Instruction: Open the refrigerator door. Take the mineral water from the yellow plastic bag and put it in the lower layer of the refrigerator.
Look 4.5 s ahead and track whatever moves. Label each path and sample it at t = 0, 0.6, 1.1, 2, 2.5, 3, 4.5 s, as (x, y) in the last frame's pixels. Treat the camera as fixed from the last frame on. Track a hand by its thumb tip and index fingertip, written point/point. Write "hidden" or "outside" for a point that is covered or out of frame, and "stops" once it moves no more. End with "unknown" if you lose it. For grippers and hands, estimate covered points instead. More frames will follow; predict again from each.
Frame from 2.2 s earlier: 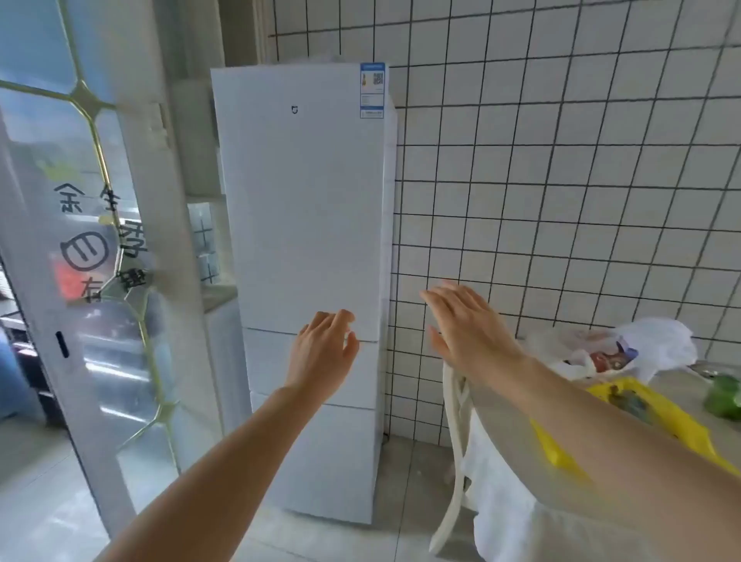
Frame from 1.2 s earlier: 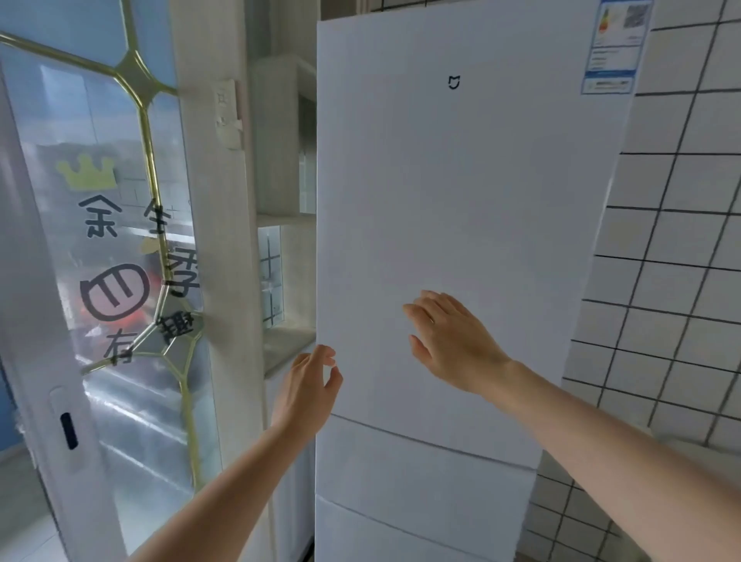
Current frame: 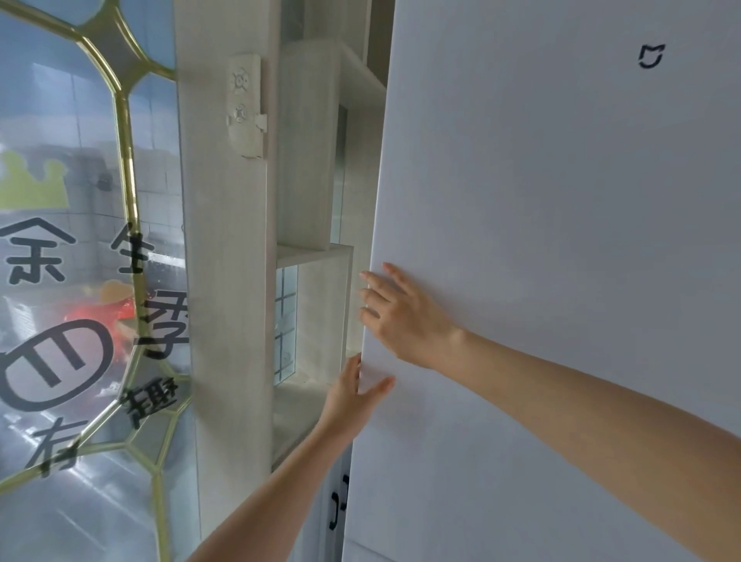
white upper refrigerator door: (556, 278) (562, 363) (712, 459) hidden outside outside outside
left hand: (392, 379)/(380, 366) (365, 476)/(350, 445) outside unknown
right hand: (385, 320)/(377, 311) (345, 399)/(351, 366) outside unknown

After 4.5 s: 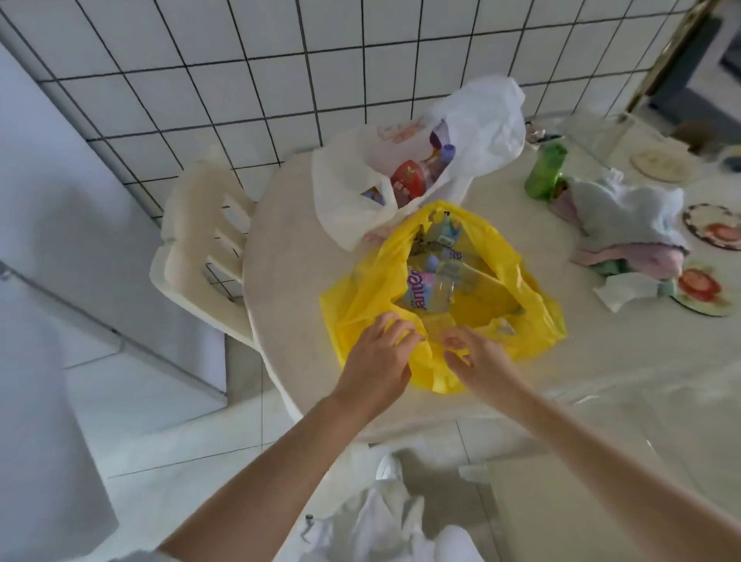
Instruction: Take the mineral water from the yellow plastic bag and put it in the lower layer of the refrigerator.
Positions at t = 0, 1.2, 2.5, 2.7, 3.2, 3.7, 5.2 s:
blue-capped water bottle with colorful label: (424, 291) (424, 291) (420, 288) (425, 299) (415, 292) (395, 352) outside
blue-capped unlabeled water bottle: (469, 280) (469, 280) (462, 277) (461, 279) (467, 283) (455, 333) outside
left hand: (402, 368)/(419, 344) (362, 333)/(351, 352) (428, 272)/(383, 293) (432, 284)/(412, 300) (425, 299)/(424, 291) (419, 364)/(404, 339) outside
right hand: (445, 353)/(439, 338) (497, 388)/(497, 382) (472, 299)/(475, 263) (470, 297)/(473, 265) (449, 294)/(471, 269) (436, 347)/(454, 320) outside

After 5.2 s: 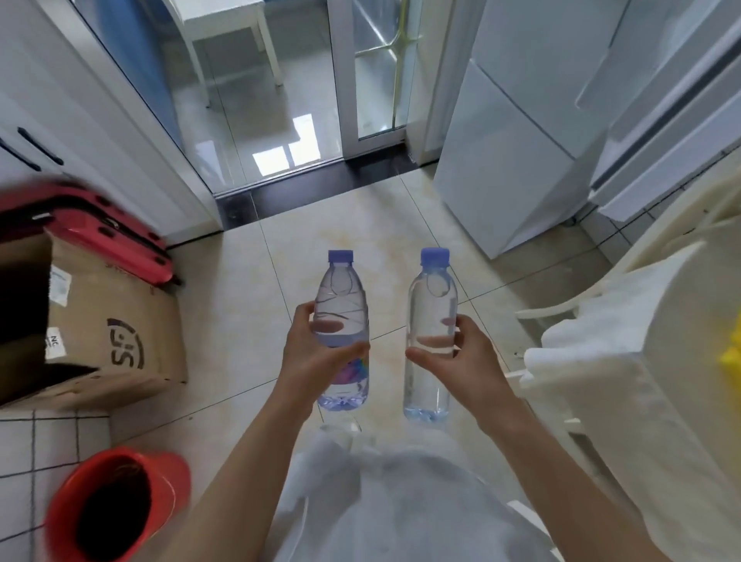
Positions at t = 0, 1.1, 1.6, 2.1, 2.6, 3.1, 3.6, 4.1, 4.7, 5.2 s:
blue-capped water bottle with colorful label: (342, 333) (380, 44) outside outside outside outside outside outside outside outside
blue-capped unlabeled water bottle: (431, 336) (430, 61) outside outside outside outside outside outside outside outside
left hand: (369, 338)/(327, 302) (398, 80)/(376, 57) (424, 4)/outside outside outside outside outside outside outside outside
right hand: (404, 347)/(438, 318) (409, 71)/(437, 69) outside outside outside outside outside outside outside outside

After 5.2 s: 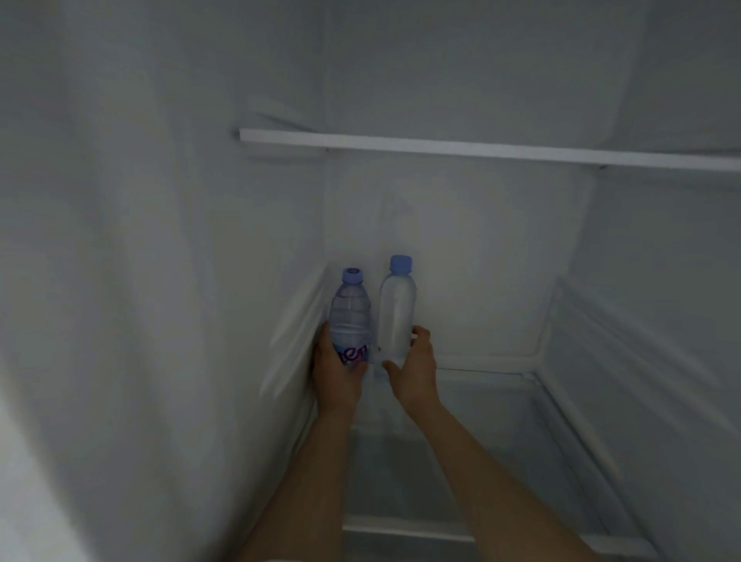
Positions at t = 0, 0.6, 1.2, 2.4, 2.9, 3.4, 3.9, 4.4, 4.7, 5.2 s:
blue-capped water bottle with colorful label: (351, 321) (352, 325) (343, 374) hidden hidden hidden hidden hidden hidden hidden
left hand: (372, 354)/(332, 326) (351, 381)/(341, 362) outside/(397, 551) unknown
right hand: (386, 364)/(408, 331) (415, 380)/(429, 357) outside/(499, 552) unknown

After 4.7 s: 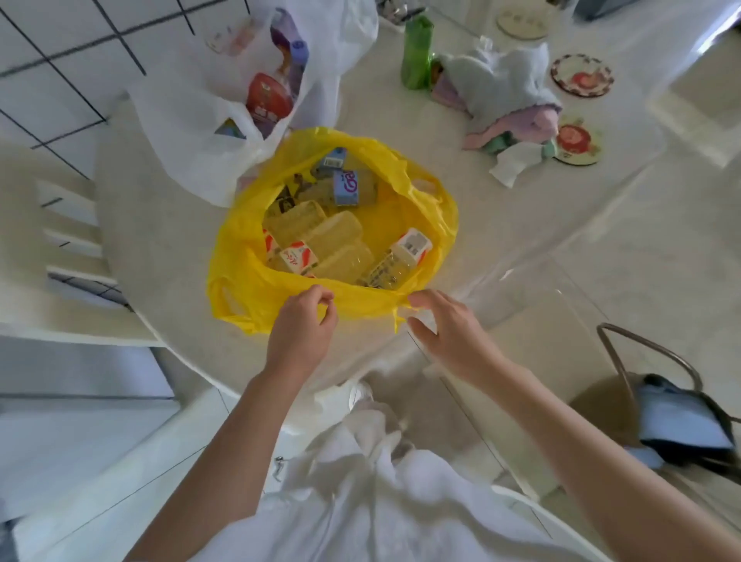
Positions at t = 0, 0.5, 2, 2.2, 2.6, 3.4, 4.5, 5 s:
white-capped water bottle with red label: (340, 265) (340, 265) (335, 250) (335, 242) (346, 235) (349, 225) (341, 229) (302, 247)
white-capped water bottle with red label: (396, 261) (396, 261) (399, 254) (390, 245) (408, 237) (412, 239) (421, 250) (402, 236)
left hand: (332, 304)/(332, 295) (322, 269)/(318, 258) (327, 270)/(293, 240) (334, 256)/(297, 229) (335, 252)/(303, 226) (341, 231)/(309, 202) (349, 213)/(304, 210) (303, 234)/(280, 225)
right hand: (408, 318)/(408, 300) (376, 262)/(370, 246) (403, 287)/(380, 250) (395, 266)/(377, 226) (423, 250)/(396, 235) (392, 218)/(415, 191) (401, 243)/(417, 227) (388, 240)/(397, 211)

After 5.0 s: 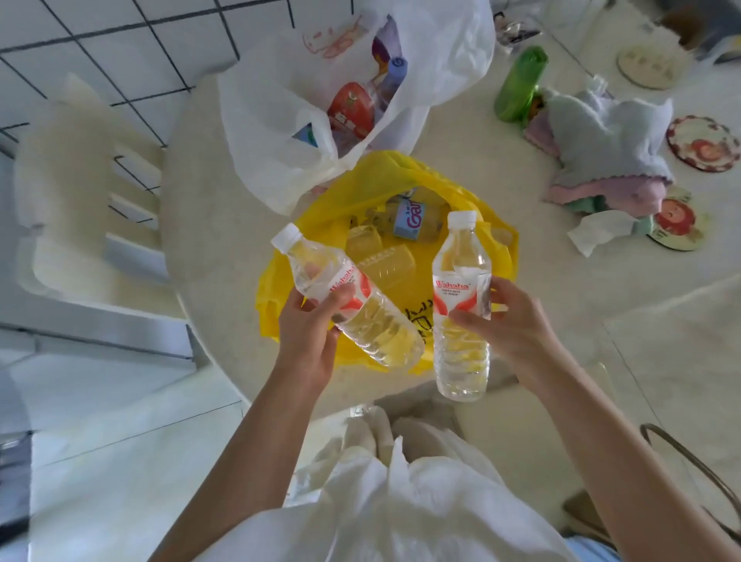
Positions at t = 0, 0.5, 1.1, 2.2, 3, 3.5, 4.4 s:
white-capped water bottle with red label: (353, 299) (350, 464) outside outside outside outside outside
white-capped water bottle with red label: (462, 307) (439, 411) outside outside outside outside outside
left hand: (358, 291)/(335, 266) (367, 463)/(321, 432) outside outside outside outside outside
right hand: (447, 314)/(463, 281) (432, 430)/(428, 389) outside outside outside outside outside

